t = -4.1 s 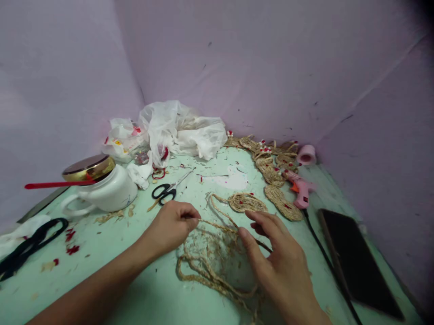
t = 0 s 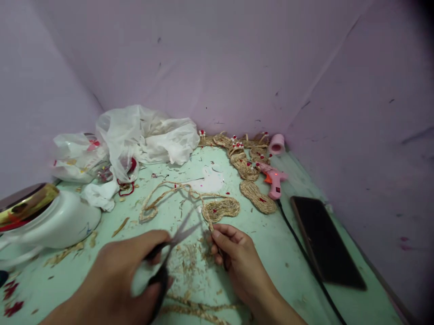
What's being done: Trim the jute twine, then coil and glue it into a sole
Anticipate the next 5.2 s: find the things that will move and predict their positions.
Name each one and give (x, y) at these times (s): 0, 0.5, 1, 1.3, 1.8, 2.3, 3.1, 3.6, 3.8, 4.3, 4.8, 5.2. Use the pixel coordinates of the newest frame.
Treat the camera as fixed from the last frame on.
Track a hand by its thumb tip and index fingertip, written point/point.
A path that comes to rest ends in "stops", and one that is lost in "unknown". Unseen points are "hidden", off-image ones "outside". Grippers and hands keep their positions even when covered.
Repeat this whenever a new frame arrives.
black-handled scissors: hidden (193, 233) (190, 234) (190, 235) (190, 232) (190, 234) (187, 233) (180, 212) (182, 215) (165, 197) (156, 188) (127, 190)
braided jute twine: (203, 209) (199, 206) (195, 208) (195, 209) (196, 205) (191, 205) (193, 206) (200, 214) (201, 214) (200, 210) stops
right hand: (211, 230)/(211, 230) (211, 239)/(206, 229) (209, 243)/(204, 232) (208, 241)/(204, 232) (208, 237)/(205, 232) (206, 237)/(203, 229) (208, 236)/(205, 230) (210, 233)/(205, 223) (211, 232)/(206, 221) stops

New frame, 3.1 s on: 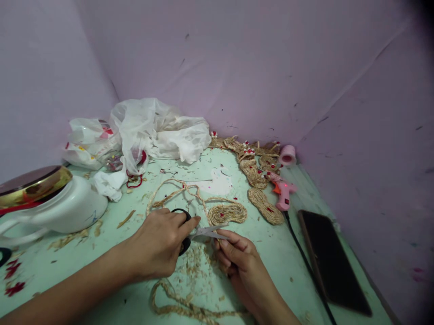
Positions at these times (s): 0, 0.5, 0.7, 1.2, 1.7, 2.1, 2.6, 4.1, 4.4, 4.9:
black-handled scissors: (193, 233) (188, 211) (190, 215) (173, 194) (166, 183) (135, 182) hidden (139, 178) (139, 185) (139, 182)
braided jute twine: (204, 208) (210, 216) (211, 216) (210, 212) (211, 211) (210, 209) (210, 206) (198, 223) (201, 225) (203, 225)
left hand: (177, 241)/(200, 222) (174, 225)/(190, 205) (175, 230)/(192, 208) (166, 208)/(173, 190) (160, 197)/(164, 176) (130, 188)/(128, 190) unknown
right hand: (219, 240)/(214, 233) (221, 238)/(214, 226) (222, 236)/(215, 224) (222, 237)/(217, 224) (222, 236)/(216, 223) (222, 236)/(217, 224) (221, 236)/(216, 223) (208, 248)/(210, 247) (209, 251)/(209, 233) (213, 244)/(214, 242)

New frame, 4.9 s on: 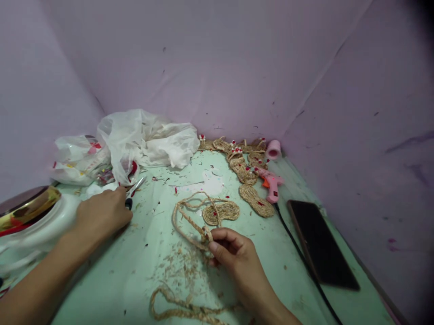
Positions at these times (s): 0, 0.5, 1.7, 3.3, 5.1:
black-handled scissors: (131, 193) (129, 171) (190, 247) (193, 242) hidden
left hand: (122, 206)/(122, 206) (124, 188)/(114, 176) (167, 266)/(187, 251) (169, 261)/(193, 230) unknown
right hand: (206, 243)/(208, 241) (208, 239)/(201, 243) (207, 251)/(197, 244) (213, 242)/(206, 245) (216, 237)/(212, 235)

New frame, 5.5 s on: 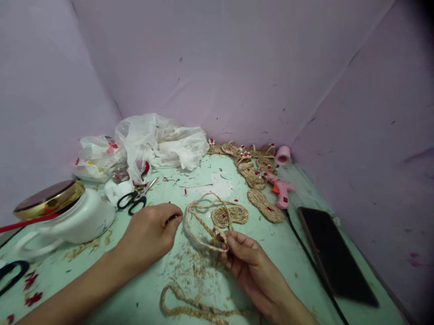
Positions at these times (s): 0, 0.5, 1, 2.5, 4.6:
braided jute twine: (207, 229) (209, 234) (223, 221) (258, 302) hidden
left hand: (179, 215)/(181, 220) (223, 264)/(214, 268) (169, 195)/(167, 183) outside unknown
right hand: (227, 237)/(224, 236) (223, 245)/(221, 242) (245, 271)/(239, 268) (271, 293)/(261, 279) (257, 218)/(249, 212)

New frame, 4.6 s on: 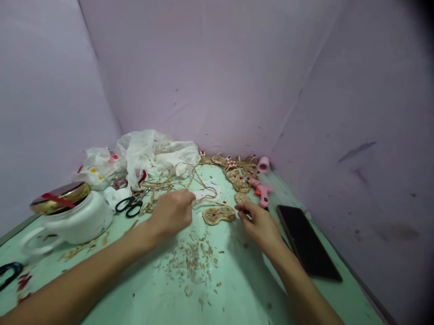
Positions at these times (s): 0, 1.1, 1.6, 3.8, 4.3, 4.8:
coiled jute sole: (219, 215) (196, 264) (199, 267) (191, 245) (184, 228) (168, 270)
pink hot glue gun: (262, 191) (262, 191) (262, 191) (281, 163) (255, 237) (260, 226)
right hand: (241, 213)/(235, 210) (220, 245)/(210, 255) (208, 258)/(210, 264) (273, 170)/(276, 165) (250, 257)/(244, 245) (252, 245)/(250, 238)

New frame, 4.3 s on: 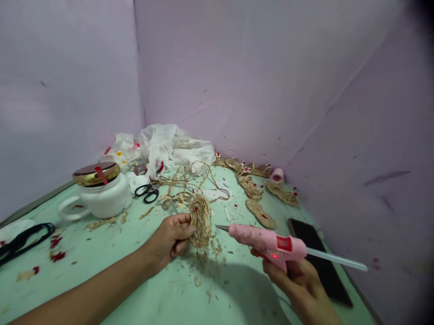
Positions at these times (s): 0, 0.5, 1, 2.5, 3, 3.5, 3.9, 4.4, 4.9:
coiled jute sole: (200, 221) (184, 257) (192, 213) (196, 218) (195, 221) (197, 223) stops
pink hot glue gun: (269, 243) (275, 233) (262, 243) (243, 248) (244, 246) stops
left hand: (200, 227)/(195, 226) (173, 256)/(170, 255) (190, 218)/(189, 216) (195, 224)/(189, 227) (197, 224)/(193, 225) (198, 225)/(193, 229) (197, 228)/(196, 230) stops
right hand: (265, 260)/(258, 248) (267, 249)/(264, 243) (257, 262)/(247, 253) (243, 264)/(235, 255) unknown

